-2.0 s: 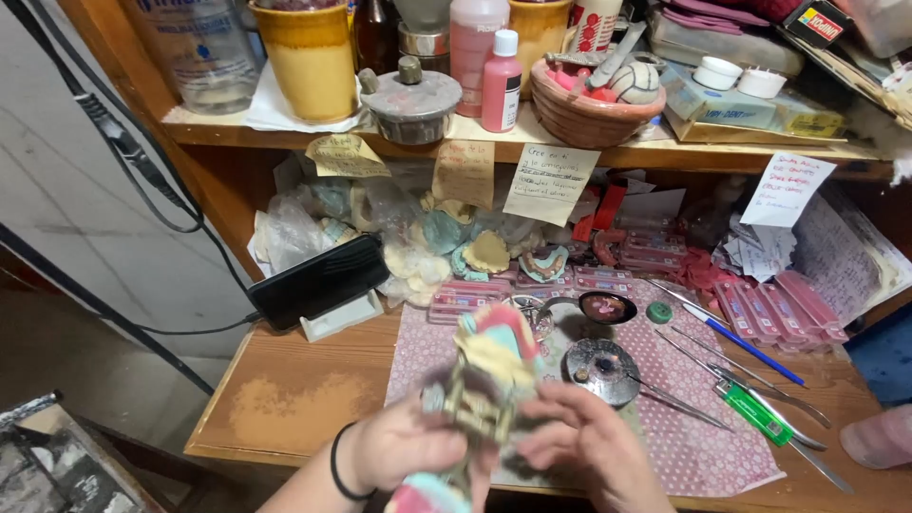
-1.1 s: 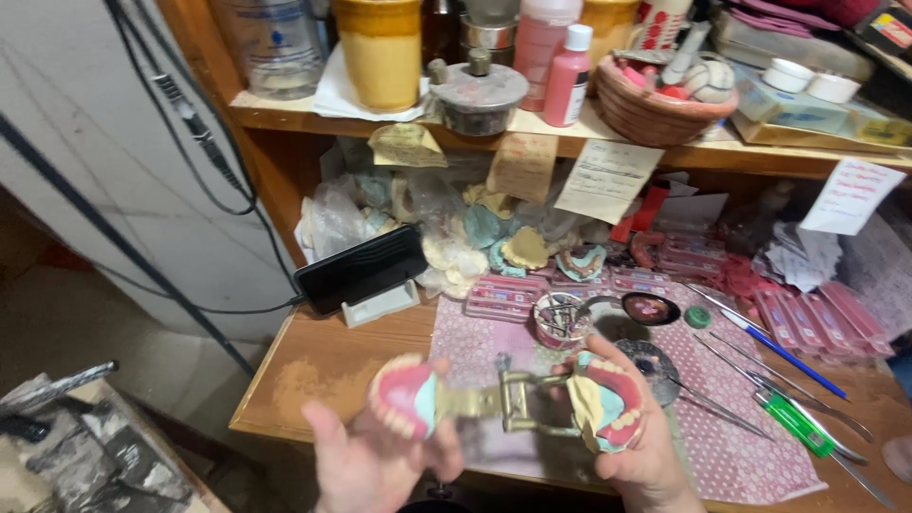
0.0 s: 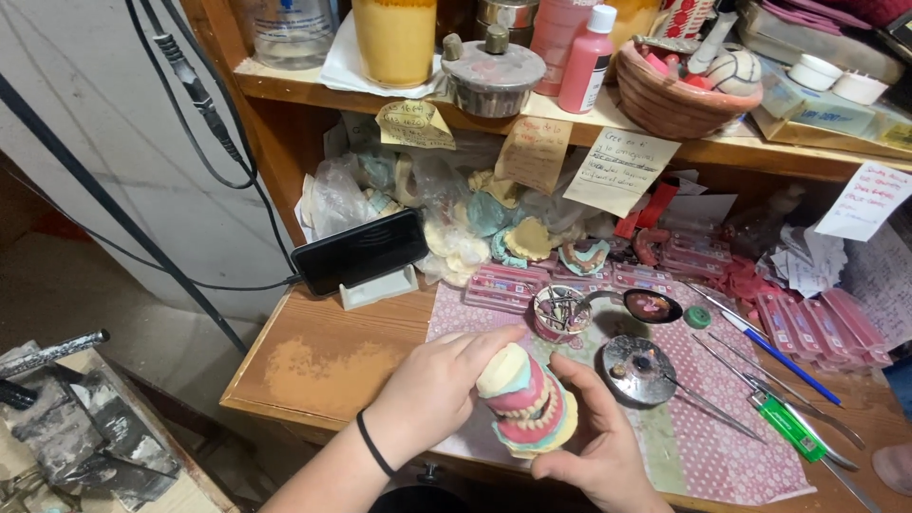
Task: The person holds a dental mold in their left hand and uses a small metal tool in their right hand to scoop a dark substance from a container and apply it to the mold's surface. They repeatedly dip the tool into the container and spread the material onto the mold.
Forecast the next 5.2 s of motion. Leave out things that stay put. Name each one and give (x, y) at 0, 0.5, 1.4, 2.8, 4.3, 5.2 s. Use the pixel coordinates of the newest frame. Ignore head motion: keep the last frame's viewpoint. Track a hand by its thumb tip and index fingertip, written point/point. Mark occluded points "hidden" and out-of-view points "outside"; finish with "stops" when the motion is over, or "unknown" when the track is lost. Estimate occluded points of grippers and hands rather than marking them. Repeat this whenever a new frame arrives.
hinged dental mold with pink dentures: (522, 402) (526, 394) (539, 338) (581, 306) stops
thin metal wax spatula: (712, 409) (712, 409) (712, 409) (728, 398) (731, 351) (682, 405)
left hand: (463, 380)/(520, 328) (487, 368)/(533, 338) (543, 370)/(537, 297) (608, 327)/(606, 336) (584, 317)/(590, 322) (586, 306)/(586, 349)
right hand: (537, 469)/(557, 362) (536, 452)/(563, 370) (585, 436)/(637, 358) (738, 394)/(705, 379) (758, 350)/(730, 343) (704, 406)/(680, 399)

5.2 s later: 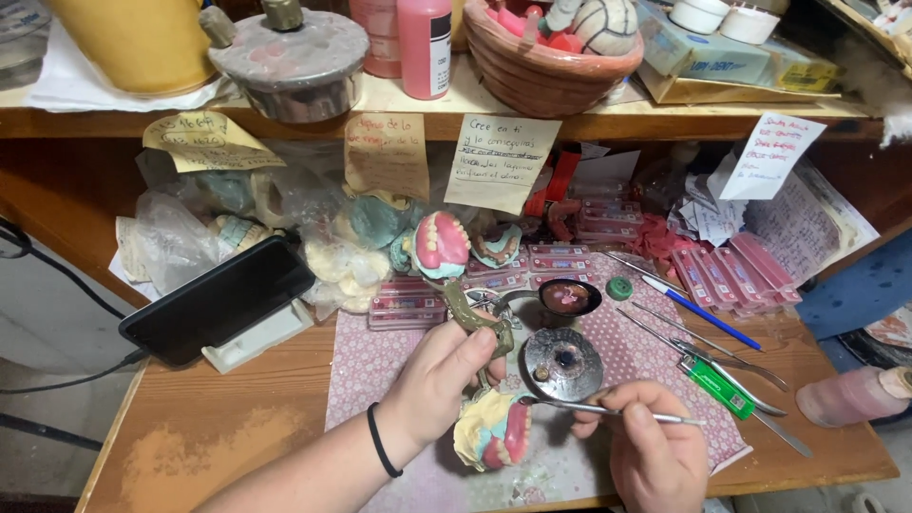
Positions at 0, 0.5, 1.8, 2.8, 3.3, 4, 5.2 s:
thin metal wax spatula: (610, 412) (625, 442) (655, 458) (644, 378) (646, 414) (615, 427) (674, 332)
left hand: (487, 333)/(500, 373) (475, 321)/(504, 359) (451, 312)/(504, 337) (486, 335)/(499, 370) (486, 334)/(499, 368) (481, 327)/(499, 363) (482, 332)/(494, 350)
right hand: (632, 408)/(608, 403) (637, 449)/(618, 432) (668, 472)/(634, 441) (661, 368)/(632, 365) (655, 415)/(626, 401) (633, 435)/(601, 420) (673, 322)/(657, 316)

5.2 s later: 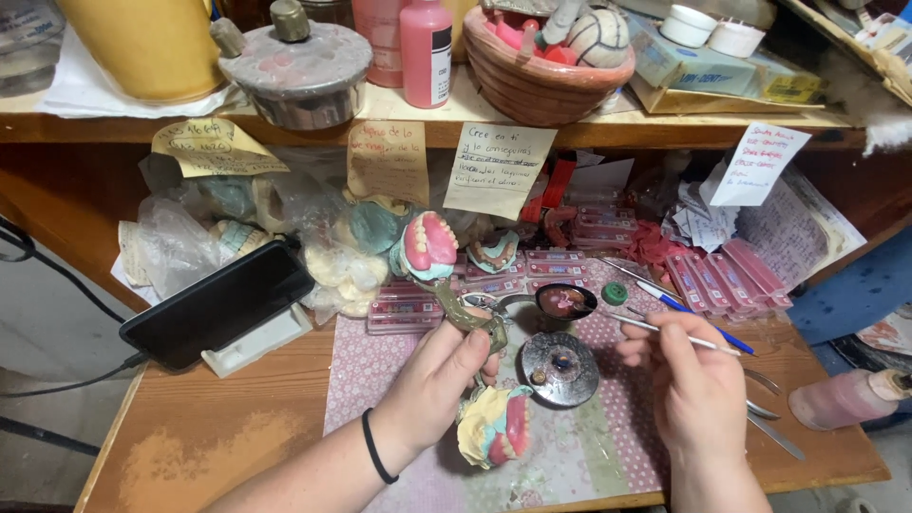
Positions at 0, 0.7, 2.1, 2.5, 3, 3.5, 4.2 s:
hinged dental mold with pink dentures: (473, 325) (480, 333) (487, 342) (487, 335) (484, 330) (477, 324) (477, 325)
thin metal wax spatula: (667, 333) (612, 389) (592, 435) (614, 434) (663, 399) (650, 331) (597, 398)
left hand: (480, 334)/(492, 352) (498, 351)/(516, 329) (506, 364)/(511, 349) (502, 357)/(517, 336) (501, 351)/(513, 331) (497, 343)/(504, 329) (497, 343)/(505, 323)
right hand: (667, 324)/(651, 319) (637, 379)/(611, 383) (595, 443)/(572, 433) (619, 433)/(595, 431) (663, 388)/(635, 388) (667, 321)/(635, 318) (612, 390)/(584, 390)

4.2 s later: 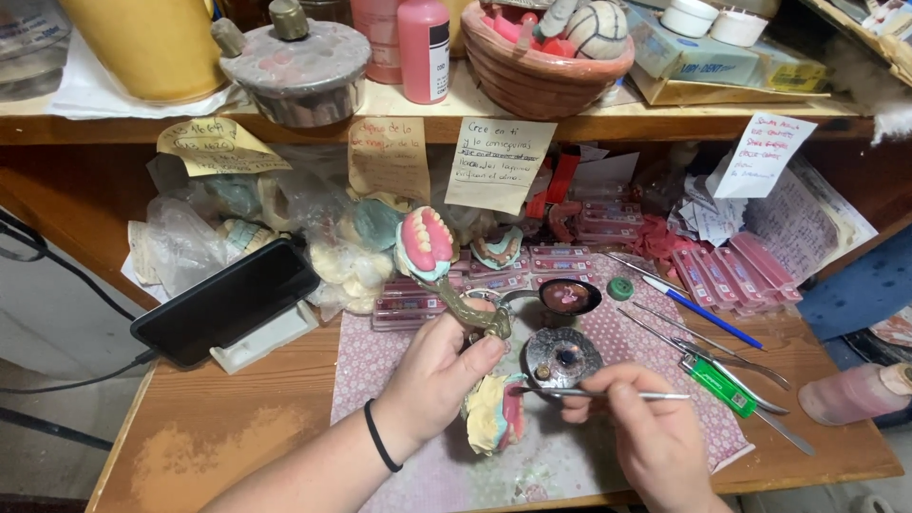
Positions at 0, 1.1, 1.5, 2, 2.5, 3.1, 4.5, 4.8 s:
thin metal wax spatula: (601, 393) (579, 456) (658, 366) (650, 325) (591, 415) (574, 455) (640, 409) (638, 382)
left hand: (499, 338)/(507, 319) (495, 340)/(505, 318) (497, 344)/(497, 316) (506, 353)/(494, 314) (508, 363)/(498, 317) (511, 368)/(503, 321) (491, 348)/(493, 314) (479, 329)/(487, 308)
right hand: (616, 385)/(588, 386) (559, 455)/(547, 442) (643, 346)/(618, 350) (679, 315)/(649, 318) (597, 415)/(572, 413) (558, 466)/(545, 450) (653, 412)/(618, 394) (642, 369)/(624, 369)

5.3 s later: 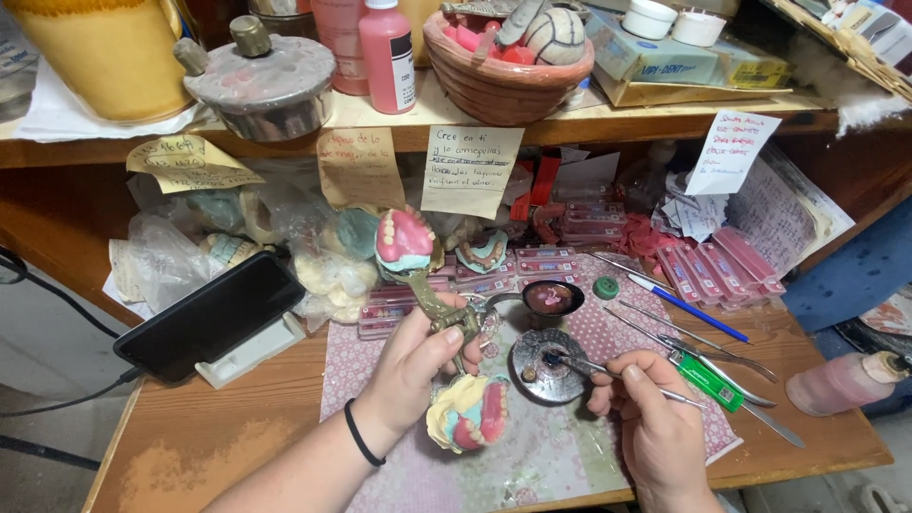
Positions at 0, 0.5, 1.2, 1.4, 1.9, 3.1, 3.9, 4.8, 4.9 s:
thin metal wax spatula: (623, 380) (640, 330) (571, 418) (569, 423) (578, 427) (621, 375) (622, 377) (589, 428) (589, 427)
left hand: (455, 332)/(466, 311) (459, 330)/(470, 324) (465, 333)/(475, 329) (466, 333)/(474, 327) (464, 332)/(474, 330) (458, 330)/(470, 318) stops
right hand: (631, 367)/(612, 369) (637, 317)/(618, 317) (584, 421)/(563, 413) (577, 427)/(556, 416) (584, 431)/(560, 421) (632, 364)/(613, 365) (633, 364)/(614, 367) (595, 430)/(570, 423) (595, 429)/(571, 422)

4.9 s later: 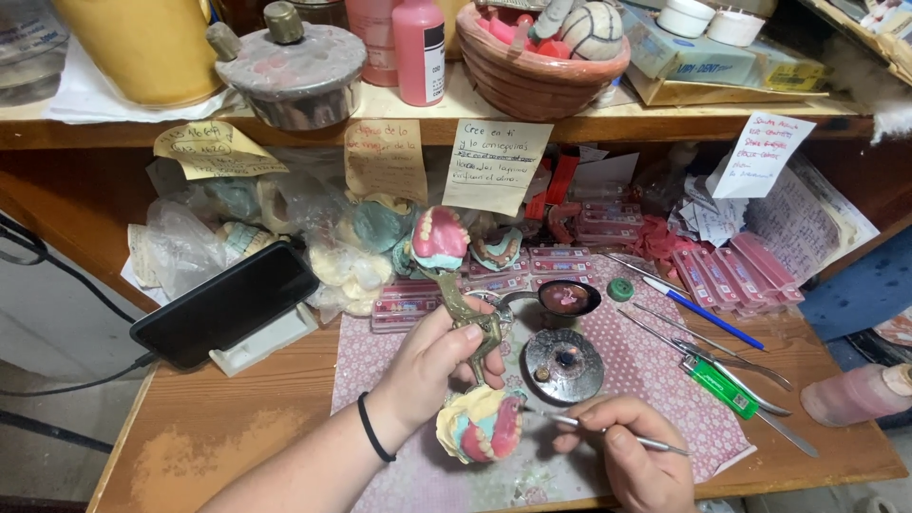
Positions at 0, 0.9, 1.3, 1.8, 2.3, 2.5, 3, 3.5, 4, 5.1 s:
hinged dental mold with pink dentures: (470, 319) (470, 316) (468, 316) (466, 317) (468, 321) (471, 328) (467, 327) (467, 336) (447, 356) (448, 350)
thin metal wax spatula: (606, 430) (609, 428) (659, 403) (645, 375) (643, 376) (643, 375) (654, 317) (629, 356) (618, 405) (584, 442)
left hand: (473, 331)/(493, 318) (470, 326)/(492, 316) (469, 324)/(490, 316) (472, 328)/(490, 313) (485, 340)/(489, 314) (492, 353)/(493, 316) (505, 366)/(488, 305) (504, 375)/(500, 329) (491, 393)/(494, 343) (495, 388)/(495, 339)
right hand: (612, 432)/(587, 424) (622, 436)/(597, 423) (658, 399)/(631, 386) (663, 361)/(636, 362) (662, 361)/(635, 365) (664, 364)/(635, 364) (665, 302)/(643, 305) (665, 345)/(640, 351) (622, 403)/(601, 399) (573, 454)/(562, 429)

